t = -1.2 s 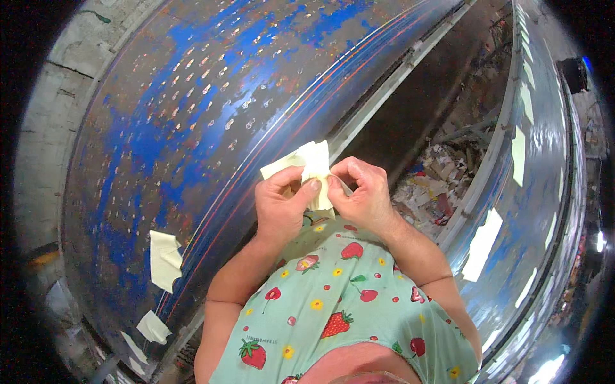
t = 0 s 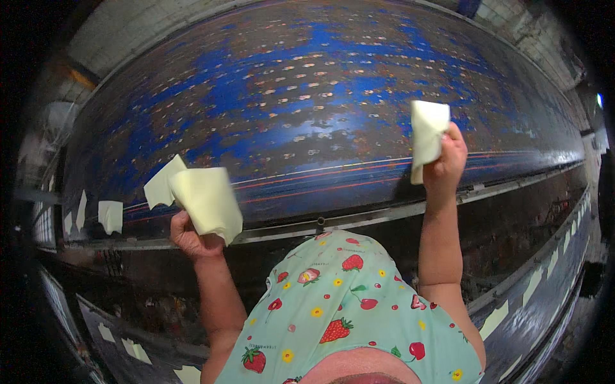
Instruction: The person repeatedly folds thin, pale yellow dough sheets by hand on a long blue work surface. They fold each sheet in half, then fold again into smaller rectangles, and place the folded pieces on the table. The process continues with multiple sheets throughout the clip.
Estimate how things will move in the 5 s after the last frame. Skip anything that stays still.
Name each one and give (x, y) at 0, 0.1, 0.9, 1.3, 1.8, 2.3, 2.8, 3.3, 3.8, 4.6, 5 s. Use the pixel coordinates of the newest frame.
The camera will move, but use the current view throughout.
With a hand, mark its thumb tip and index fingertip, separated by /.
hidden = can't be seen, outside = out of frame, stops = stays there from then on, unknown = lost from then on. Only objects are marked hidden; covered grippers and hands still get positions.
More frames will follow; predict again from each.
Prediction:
stack of pale yellow sheets: (208, 202) (195, 217) (338, 187) (393, 198) (451, 216) (453, 192) (423, 118) (493, 153) (528, 181) (533, 178) (533, 166)
pale yellow sheet: (429, 134) (382, 120) (307, 156) stops
pale yellow sheet: hidden hidden hidden hidden hidden (444, 199) (471, 138) (447, 138) stops
left hand: (182, 214)/(191, 192) (173, 230)/(180, 204) (338, 187)/(343, 179) (388, 203)/(392, 193) (450, 216)/(452, 209) (448, 175)/(449, 165) (416, 113)/(416, 98) (491, 154)/(487, 147) (530, 182)/(528, 175) (531, 177)/(530, 171) (534, 164)/(531, 156)
right hand: (439, 135)/(430, 124) (377, 125)/(371, 119) (348, 190)/(349, 185) (404, 202)/(402, 202) (458, 217)/(458, 215) (489, 197)/(488, 195) (488, 144)/(488, 138) (499, 156)/(498, 150) (530, 184)/(529, 181) (536, 181)/(539, 171) (535, 165)/(538, 156)

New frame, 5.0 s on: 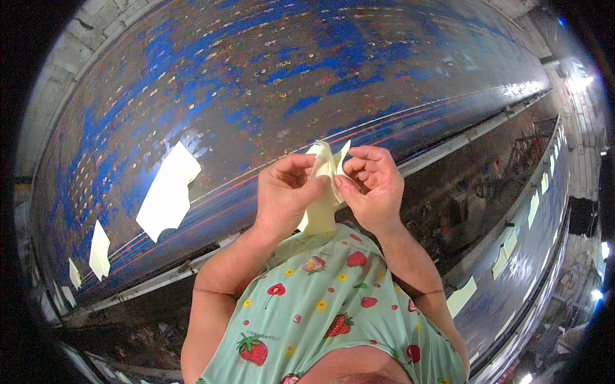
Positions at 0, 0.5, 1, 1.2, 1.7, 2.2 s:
stack of pale yellow sheets: (322, 187) (391, 177) (404, 186) (397, 187) (342, 180) (284, 127)
pale yellow sheet: hidden hidden hidden hidden (376, 160) (401, 137)
left hand: (326, 181)/(320, 162) (394, 173)/(386, 155) (403, 188)/(391, 164) (394, 189)/(383, 168) (327, 185)/(318, 154) (272, 122)/(262, 97)
right hand: (338, 180)/(351, 151) (398, 176)/(403, 155) (413, 186)/(417, 170) (406, 188)/(409, 171) (391, 152)/(391, 134) (444, 119)/(443, 106)

